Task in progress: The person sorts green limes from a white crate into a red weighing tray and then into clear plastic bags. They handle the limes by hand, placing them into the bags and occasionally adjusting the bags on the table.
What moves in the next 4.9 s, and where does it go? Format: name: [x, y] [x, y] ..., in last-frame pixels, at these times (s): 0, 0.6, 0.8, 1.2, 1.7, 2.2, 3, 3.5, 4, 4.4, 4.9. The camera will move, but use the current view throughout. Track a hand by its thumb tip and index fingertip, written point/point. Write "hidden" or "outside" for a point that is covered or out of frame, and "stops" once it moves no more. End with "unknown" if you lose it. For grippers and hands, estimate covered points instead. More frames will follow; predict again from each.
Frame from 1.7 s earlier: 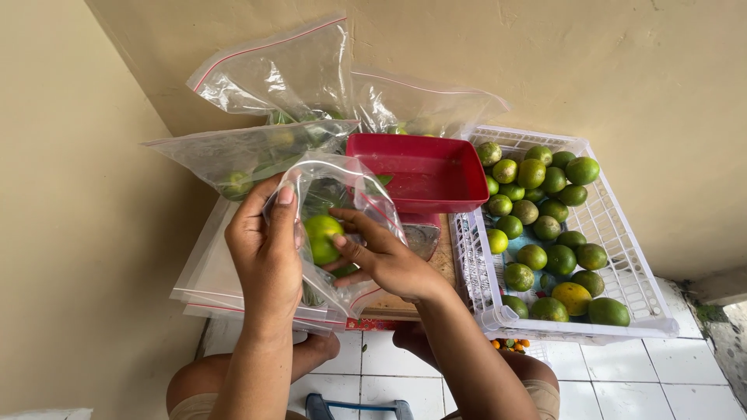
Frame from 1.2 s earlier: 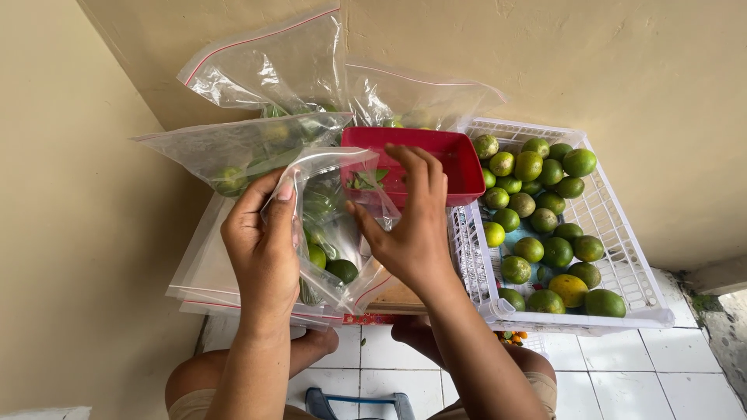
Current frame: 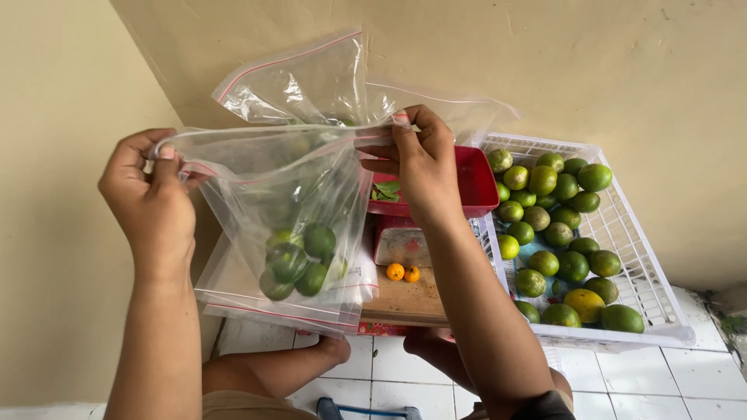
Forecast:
clear zip bag of limes: [292, 216] [291, 226] [286, 233] [295, 229] [284, 218] [282, 217] [260, 208] stops
shiny yellow-green lime: [507, 246] [507, 246] [507, 246] [507, 246] [507, 246] [507, 246] [507, 246] hidden hidden hidden [544, 211]
pale brownish-green lime: [543, 264] [543, 264] [543, 264] [543, 264] [543, 264] [543, 264] hidden hidden hidden hidden [605, 215]
left hand: [169, 153]/[171, 137] [211, 223]/[164, 210] [330, 299]/[250, 259] [325, 293]/[280, 231] [321, 286]/[262, 228] [316, 279]/[283, 240] [435, 294]/[436, 281] [525, 262]/[529, 256] [499, 254]/[511, 245] [514, 248]/[513, 223] [539, 183]/[544, 202]
right hand: [399, 118]/[390, 124] [375, 147]/[368, 146] [356, 155]/[353, 154] [346, 158]/[349, 154] [316, 234]/[312, 211] [338, 257]/[335, 242] [541, 214]/[541, 209] [514, 259]/[525, 242] [520, 263]/[531, 257] [547, 232]/[536, 232] [607, 198]/[562, 208]

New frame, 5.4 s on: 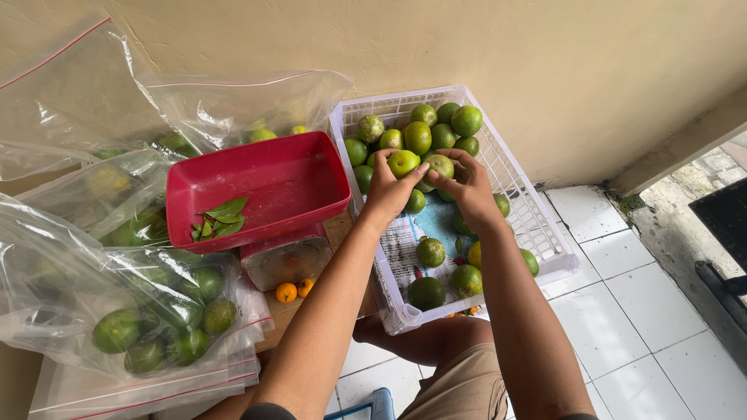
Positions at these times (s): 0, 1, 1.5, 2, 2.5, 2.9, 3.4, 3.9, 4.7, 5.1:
shiny yellow-green lime: [404, 165] [408, 168] [407, 173] [405, 170] [416, 168] [427, 167] [430, 167] [336, 171] [252, 204] [258, 199]
pale brownish-green lime: [437, 169] [446, 178] [445, 184] [393, 254] stops
left hand: [430, 166]/[401, 153] [432, 175]/[419, 156] [395, 150]/[413, 152] [425, 176]/[404, 156] [434, 191]/[419, 147] [439, 192]/[427, 143] [434, 227]/[428, 193] [211, 255]/[208, 237] [193, 263]/[190, 238] [194, 266]/[189, 238]
right hand: [427, 171]/[436, 150] [452, 152]/[441, 162] [457, 157]/[436, 163] [421, 211]/[418, 209] [434, 160]/[431, 154] [430, 161]/[433, 150] [428, 170]/[437, 148] [309, 194]/[321, 150] [214, 212]/[218, 199] [224, 212]/[227, 194]

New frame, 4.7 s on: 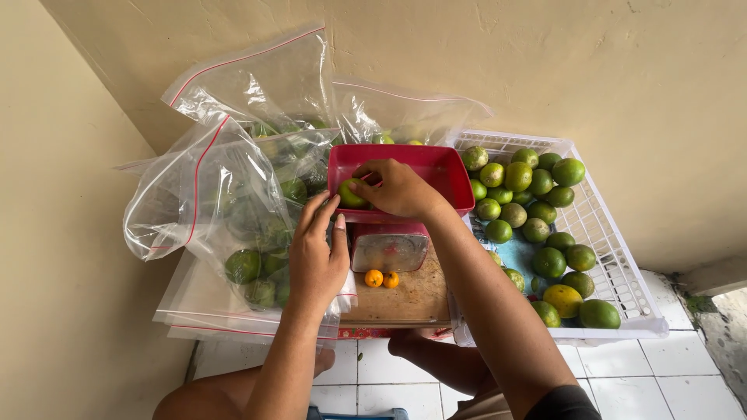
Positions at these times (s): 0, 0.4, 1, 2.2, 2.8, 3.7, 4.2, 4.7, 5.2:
shiny yellow-green lime: [354, 192] [359, 190] [378, 168] stops
pale brownish-green lime: [495, 265] [495, 265] [495, 265] hidden hidden [514, 208] [507, 207] stops
mottled green lime: [512, 280] [512, 280] hidden [505, 284] [523, 235] [549, 207] [547, 200] [547, 199] [553, 207]
left hand: [341, 219]/[340, 200] [342, 222]/[340, 199] [340, 230]/[330, 209] [482, 262]/[485, 256] [490, 269]/[492, 247] [509, 181]/[519, 207] [524, 226]/[499, 188] [540, 218]/[504, 197] [529, 220]/[505, 198]
right hand: [355, 185]/[354, 177] [363, 188]/[363, 175] [437, 171]/[433, 161] [486, 290]/[492, 266] [501, 238]/[518, 234] [563, 195]/[541, 189] [522, 198]/[538, 186] [536, 192]/[545, 189] [567, 193]/[546, 192]

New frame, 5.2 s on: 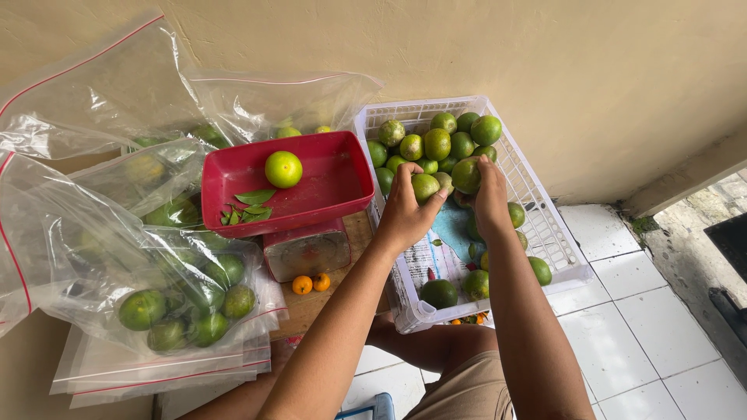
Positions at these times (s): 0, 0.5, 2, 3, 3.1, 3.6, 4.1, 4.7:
pale brownish-green lime: [424, 187] [426, 188] [424, 187] [440, 172] [443, 173] [335, 161] [249, 171] [255, 167]
mottled green lime: [467, 175] [465, 180] [441, 232] stops
left hand: [447, 193]/[422, 173] [428, 176]/[425, 176] [410, 165]/[421, 168] [441, 195]/[427, 173] [443, 208]/[440, 193] [242, 218]/[234, 198] [255, 218]/[235, 196] [256, 223]/[239, 202]
right hand: [485, 154]/[467, 157] [487, 155]/[463, 163] [446, 209]/[428, 170] [434, 187]/[441, 152] [437, 186]/[446, 152] [344, 187]/[339, 136] [270, 185]/[245, 154] [276, 188]/[249, 150]

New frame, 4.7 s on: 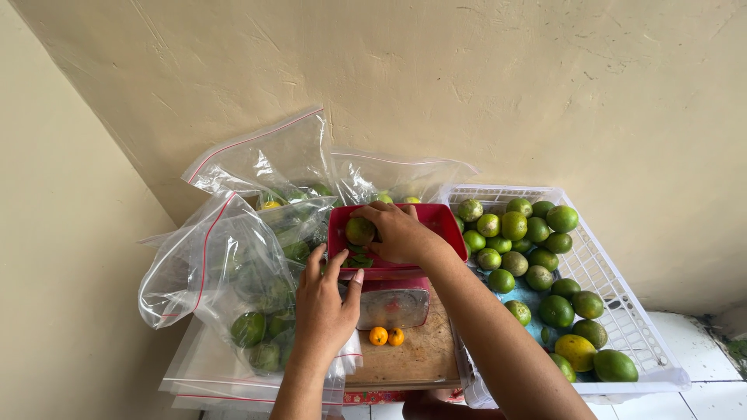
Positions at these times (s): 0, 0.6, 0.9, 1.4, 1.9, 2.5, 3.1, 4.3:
large deep green lime: [556, 310] [556, 310] [556, 310] [556, 310] [556, 310] [526, 296] [540, 279] [529, 248]
dark green lime: [565, 289] [565, 289] [565, 289] [565, 289] [565, 289] [565, 289] [550, 301] [548, 262]
olive green lime: [587, 304] [587, 304] [587, 304] [563, 315] [542, 324] [520, 342] stops
left hand: [360, 277]/[346, 257] [420, 297]/[414, 281] [513, 322]/[519, 305] [496, 299]/[502, 273] [495, 305]/[501, 293] [508, 323]/[499, 288] [529, 298]/[504, 279] [527, 255]/[498, 244]
right hand: [372, 249]/[356, 215] [431, 249]/[427, 232] [512, 270]/[510, 254] [535, 296]/[552, 284] [522, 291]/[527, 295] [526, 299]/[514, 292] [544, 300]/[550, 276] [521, 275]/[541, 247]

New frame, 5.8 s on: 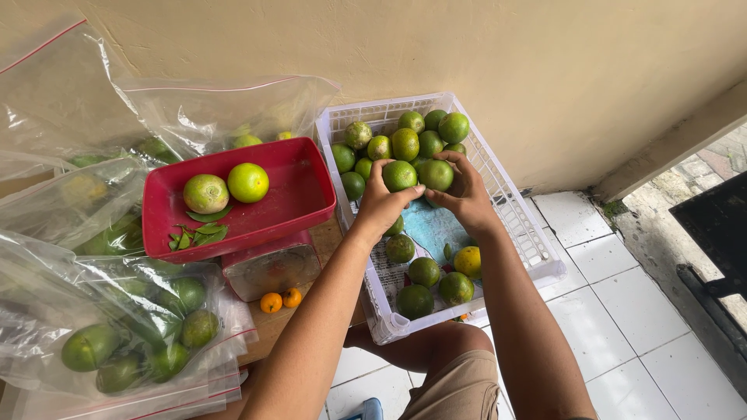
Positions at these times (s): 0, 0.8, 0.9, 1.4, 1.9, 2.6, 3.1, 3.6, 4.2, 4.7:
dark green lime: [435, 175] [438, 173] [440, 174] [444, 182] [439, 183] [442, 177] [432, 184] [433, 185] [430, 208] [427, 228]
left hand: [423, 187]/[399, 163] [418, 197]/[403, 157] [426, 196]/[407, 157] [431, 192]/[411, 159] [399, 156]/[400, 158] [423, 182]/[400, 166] [422, 199]/[405, 159] [419, 179]/[400, 157] [393, 158]/[408, 164] [421, 184]/[402, 162]
right hand: [424, 195]/[436, 155] [429, 179]/[437, 154] [433, 173]/[435, 155] [457, 159]/[435, 164] [428, 174]/[435, 162] [427, 174]/[441, 158] [417, 197]/[429, 165] [424, 199]/[437, 170] [427, 178]/[420, 197] [415, 233]/[422, 214]

